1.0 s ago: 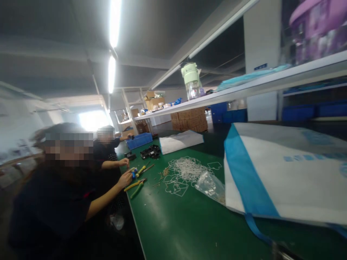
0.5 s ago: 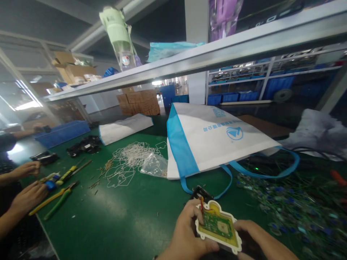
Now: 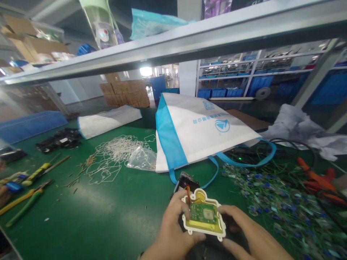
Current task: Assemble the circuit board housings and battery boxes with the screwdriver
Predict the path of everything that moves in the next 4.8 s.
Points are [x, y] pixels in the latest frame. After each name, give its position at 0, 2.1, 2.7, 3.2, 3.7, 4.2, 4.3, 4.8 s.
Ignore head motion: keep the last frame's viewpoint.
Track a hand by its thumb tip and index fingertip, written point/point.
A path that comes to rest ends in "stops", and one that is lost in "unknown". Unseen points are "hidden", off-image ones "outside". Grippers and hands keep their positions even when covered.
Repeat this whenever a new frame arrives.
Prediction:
white circuit board housing: [204, 215] [217, 251] [218, 252] [218, 253] [218, 256] stops
black battery box: [185, 186] [200, 202] stops
black electric screwdriver: hidden hidden [255, 205] [252, 209] [256, 211] [257, 214] [258, 214] [254, 213]
left hand: [206, 234]/[189, 221] [205, 240]/[210, 222] [207, 233]/[207, 222] [205, 233]/[206, 226] stops

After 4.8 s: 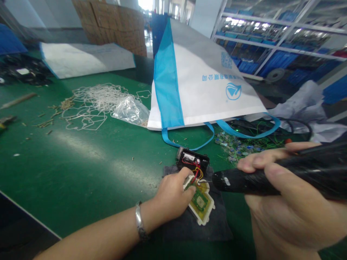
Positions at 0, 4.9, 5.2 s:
white circuit board housing: [201, 201] [70, 133] [70, 133]
white circuit board housing: hidden [224, 169] [218, 178]
black battery box: hidden [214, 154] [206, 167]
blue seal tag with green wire: hidden [231, 175] [230, 184]
left hand: [191, 187]/[193, 179] [208, 166]/[220, 143] [205, 176]/[206, 155]
right hand: [265, 163]/[293, 148] [331, 187]/[328, 185] [217, 185]/[219, 184]

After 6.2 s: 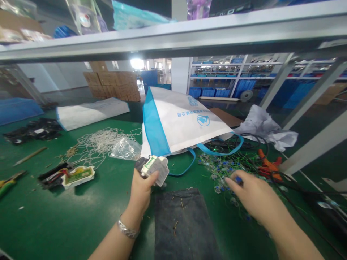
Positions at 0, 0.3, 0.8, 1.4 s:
white circuit board housing: [156, 169] [157, 171] [174, 185] [147, 168]
left hand: [157, 170]/[148, 160] [152, 167]/[156, 160] [171, 179]/[174, 176] [145, 162]/[146, 157]
right hand: [228, 180]/[232, 183] [208, 183]/[211, 167] [181, 207]/[179, 215] [198, 194]/[198, 202]

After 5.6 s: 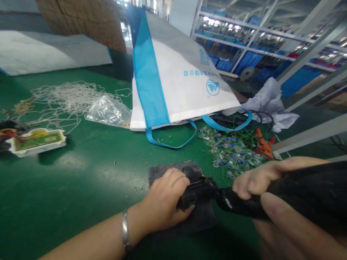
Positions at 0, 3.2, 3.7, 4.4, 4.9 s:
white circuit board housing: hidden [172, 182] [184, 177] [202, 169] [199, 172]
black battery box: [195, 192] [178, 180] [203, 189] [188, 160] [183, 166]
left hand: [190, 204]/[191, 188] [191, 214]/[197, 191] [193, 201]/[196, 186] [194, 168]/[188, 160] [190, 175]/[183, 161]

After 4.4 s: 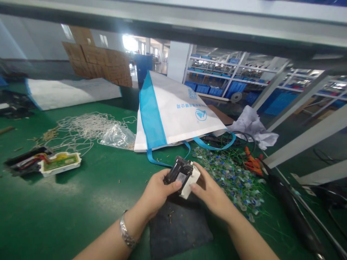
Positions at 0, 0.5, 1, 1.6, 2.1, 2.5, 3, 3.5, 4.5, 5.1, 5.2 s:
white circuit board housing: [190, 181] [189, 185] [199, 182] [197, 186] [199, 187] [198, 184] [200, 181] [201, 182] [201, 185] [201, 180] [199, 179]
black battery box: [178, 173] [175, 179] [164, 170] [173, 173] [174, 172] [176, 172] [178, 171] [178, 171] [183, 175] [182, 174] [175, 174]
thin white gasket: hidden hidden hidden hidden hidden [197, 177] [185, 192] [181, 185] hidden hidden hidden
left hand: [183, 180]/[180, 175] [181, 187]/[176, 176] [163, 167]/[167, 168] [172, 171]/[172, 165] [192, 171]/[193, 175] [193, 176]/[190, 180] [186, 200]/[183, 203] [179, 196]/[172, 202] [178, 164]/[176, 166] [179, 169]/[179, 175] [181, 169]/[180, 174]
right hand: [193, 182]/[194, 163] [184, 191]/[189, 169] [203, 190]/[201, 167] [204, 197]/[198, 170] [203, 198]/[197, 169] [202, 190]/[198, 164] [208, 182]/[202, 164] [210, 179]/[202, 164] [210, 184]/[201, 163] [211, 174]/[204, 168] [209, 174]/[204, 169]

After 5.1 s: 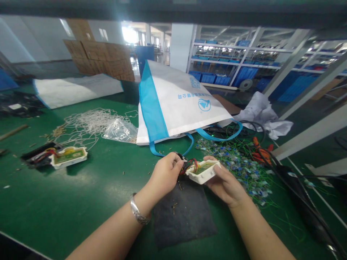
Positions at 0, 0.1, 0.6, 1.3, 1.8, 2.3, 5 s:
white circuit board housing: [203, 171] [201, 170] [200, 177] [212, 170] [198, 168] [194, 166] [187, 195]
black battery box: [182, 165] [174, 164] stops
left hand: [181, 161]/[180, 166] [182, 160]/[182, 166] [198, 157]/[196, 160] [206, 163]/[206, 167] [191, 182]/[193, 185] [196, 173]/[191, 163] [183, 218]/[182, 185]
right hand: [214, 165]/[207, 159] [212, 165]/[206, 160] [209, 170]/[205, 164] [204, 164]/[201, 167] [209, 161]/[195, 161] [212, 161]/[202, 160] [294, 205]/[314, 208]

